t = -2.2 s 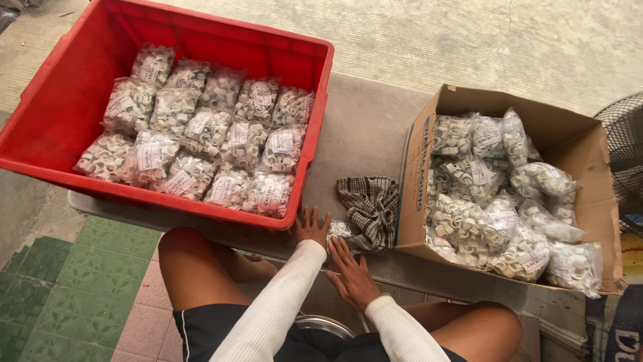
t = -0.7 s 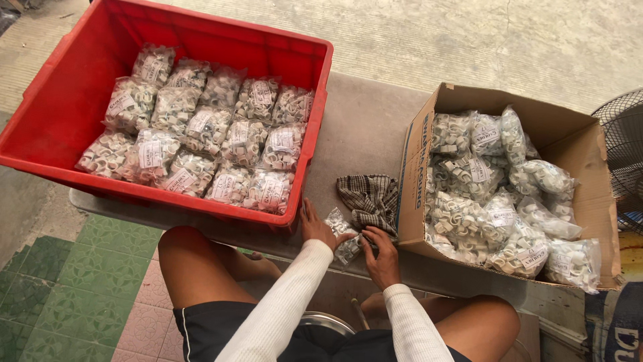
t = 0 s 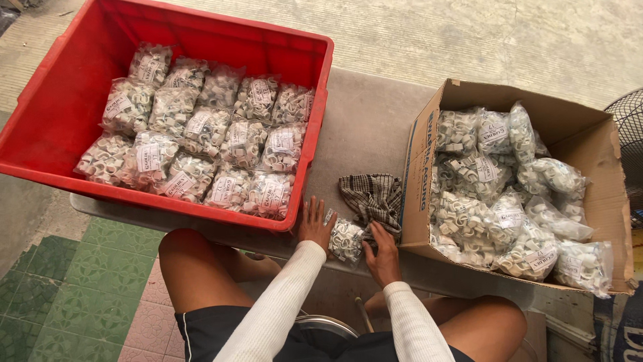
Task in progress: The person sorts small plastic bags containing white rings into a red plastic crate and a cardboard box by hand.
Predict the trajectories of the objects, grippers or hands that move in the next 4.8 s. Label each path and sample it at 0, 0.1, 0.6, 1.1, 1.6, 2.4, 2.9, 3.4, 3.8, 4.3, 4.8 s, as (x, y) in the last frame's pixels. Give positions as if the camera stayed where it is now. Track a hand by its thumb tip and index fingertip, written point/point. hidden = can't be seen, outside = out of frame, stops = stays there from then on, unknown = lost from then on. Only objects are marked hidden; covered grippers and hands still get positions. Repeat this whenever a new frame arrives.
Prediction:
left hand: (334, 242)/(337, 215) (330, 236)/(335, 217) (330, 225)/(328, 214) (341, 253)/(334, 215) (337, 241)/(336, 215) (340, 246)/(335, 216) (344, 259)/(331, 220) (351, 259)/(334, 226) (358, 238)/(335, 248) (352, 238)/(332, 216) (335, 261)/(344, 216)
right hand: (364, 242)/(369, 224) (365, 241)/(367, 232) (344, 254)/(341, 244) (347, 242)/(352, 223) (342, 247)/(347, 227) (349, 245)/(354, 227) (359, 238)/(366, 228) (374, 230)/(378, 224) (366, 243)/(369, 229) (353, 258)/(364, 259) (359, 264)/(370, 224)

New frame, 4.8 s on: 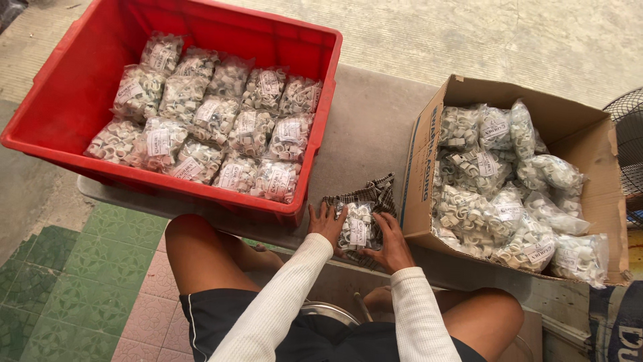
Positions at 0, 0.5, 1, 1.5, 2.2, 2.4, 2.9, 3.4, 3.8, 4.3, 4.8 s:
plastic bag of white rings: (356, 226) (355, 226) (359, 222) (358, 219) (357, 220) (355, 220) (357, 222) (368, 202) (354, 147) (227, 108) (129, 103)
left hand: (337, 252)/(346, 208) (348, 241)/(349, 205) (349, 242)/(353, 204) (342, 233)/(354, 196) (343, 215)/(358, 195) (347, 210)/(354, 200) (347, 216)/(354, 209) (351, 193)/(359, 187) (348, 131)/(351, 129) (207, 101)/(228, 86) (114, 105)/(134, 93)
right hand: (361, 254)/(373, 216) (359, 251)/(357, 208) (361, 243)/(357, 202) (359, 243)/(362, 202) (358, 250)/(359, 199) (358, 244)/(354, 198) (352, 242)/(355, 203) (359, 225)/(363, 180) (343, 175)/(350, 122) (230, 132)/(225, 80) (136, 128)/(132, 84)

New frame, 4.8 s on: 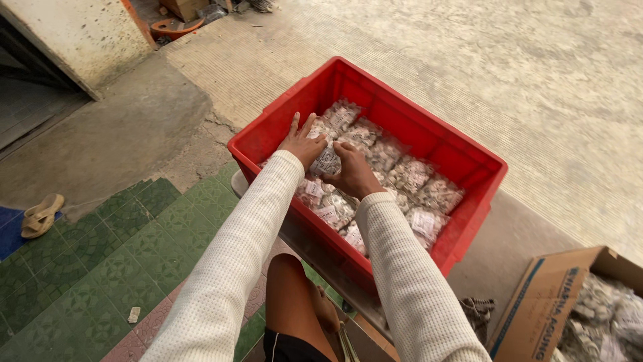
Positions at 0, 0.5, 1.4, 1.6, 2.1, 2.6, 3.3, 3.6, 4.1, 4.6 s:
plastic bag of white rings: (325, 159) (298, 157) (289, 165) (289, 166) (281, 164) stops
plastic bag of white rings: (640, 320) (640, 320) (640, 320) (640, 320) (640, 320) (640, 320) (640, 320) outside outside (638, 300)
left hand: (309, 152)/(323, 146) (285, 152)/(298, 148) (282, 165)/(290, 154) (282, 164)/(291, 156) (319, 182)/(319, 179) (427, 222)/(430, 220) (583, 348)/(596, 328) (609, 345)/(632, 321) (627, 340)/(635, 297) (633, 357)/(618, 312)
right hand: (321, 179)/(332, 145) (288, 172)/(306, 144) (292, 181)/(293, 154) (291, 185)/(294, 158) (319, 199)/(319, 182) (427, 241)/(429, 230) (622, 352)/(617, 336) outside outside outside

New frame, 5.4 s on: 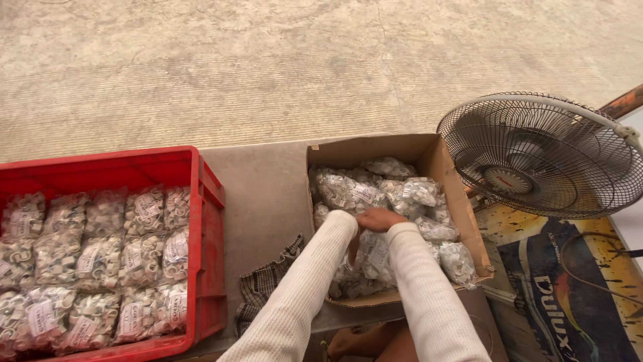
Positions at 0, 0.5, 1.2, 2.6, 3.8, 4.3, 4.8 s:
plastic bag of white rings: hidden (380, 190) (379, 181) (382, 191) (380, 177) (376, 200) (364, 239)
left hand: (363, 239)/(361, 222) (373, 192)/(370, 179) (376, 183)/(361, 176) (365, 195)/(373, 182) (371, 201)/(370, 179) (365, 232)/(370, 191) (356, 280)/(360, 236)
right hand: (352, 220)/(356, 228) (386, 188)/(395, 173) (380, 202)/(383, 167) (381, 201)/(400, 174) (380, 200)/(391, 174) (374, 234)/(390, 200) (357, 286)/(380, 252)

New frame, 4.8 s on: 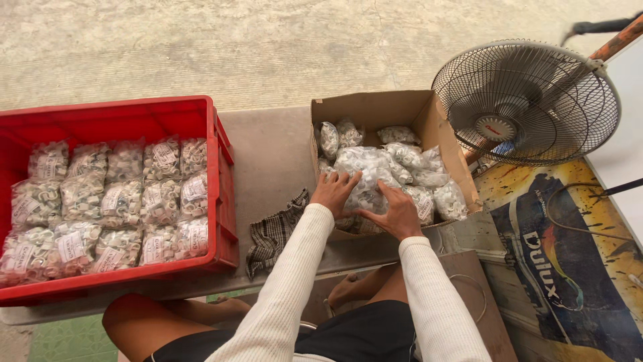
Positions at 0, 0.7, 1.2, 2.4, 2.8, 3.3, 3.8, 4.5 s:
checkered cloth: (273, 234) (273, 234) (273, 234) (273, 234) (273, 234) (306, 249) (300, 234) (292, 239)
plastic bag of white rings: (364, 173) (359, 165) (361, 164) (283, 217) (278, 238) (280, 241) (279, 238) (270, 239)
left hand: (356, 213)/(360, 172) (352, 189)/(357, 170) (354, 181)/(359, 166) (280, 203)/(274, 207) (276, 239)/(269, 225) (281, 262)/(269, 229) (269, 241)/(272, 230) (279, 254)/(270, 233)
right hand: (358, 211)/(378, 183) (364, 189)/(363, 165) (368, 180)/(365, 159) (268, 242)/(278, 221) (268, 259)/(286, 229) (303, 253)/(299, 247) (309, 223)/(314, 224) (291, 236)/(297, 238)

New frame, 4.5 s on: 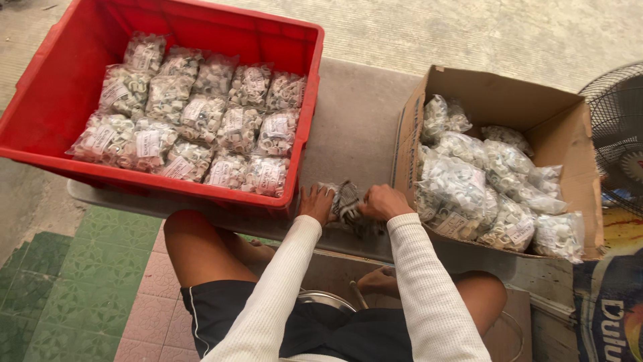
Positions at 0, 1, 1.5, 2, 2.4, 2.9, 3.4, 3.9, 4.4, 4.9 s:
checkered cloth: (356, 209) (345, 200) (352, 208) (353, 203) (347, 210) (343, 204) (348, 196) (341, 196) (353, 203) (351, 195)
plastic bag of white rings: (330, 201) (332, 206) (339, 203) (333, 203) (339, 203) (333, 211) (333, 209) (330, 210) (340, 212) (338, 215)
left hand: (334, 218)/(332, 194) (328, 215)/(328, 192) (323, 206)/(332, 192) (323, 207)/(326, 204) (322, 214)/(331, 190) (323, 209)/(326, 199) (332, 222)/(334, 191) (325, 211)/(327, 197) (331, 223)/(334, 191) (331, 228)/(336, 194)
right hand: (362, 205)/(366, 210) (345, 219)/(341, 201) (338, 229)/(335, 226) (343, 230)/(335, 217) (348, 241)/(334, 225) (335, 240)/(327, 224) (345, 236)/(346, 199) (340, 221)/(333, 205) (358, 208)/(359, 192) (351, 212)/(350, 195)

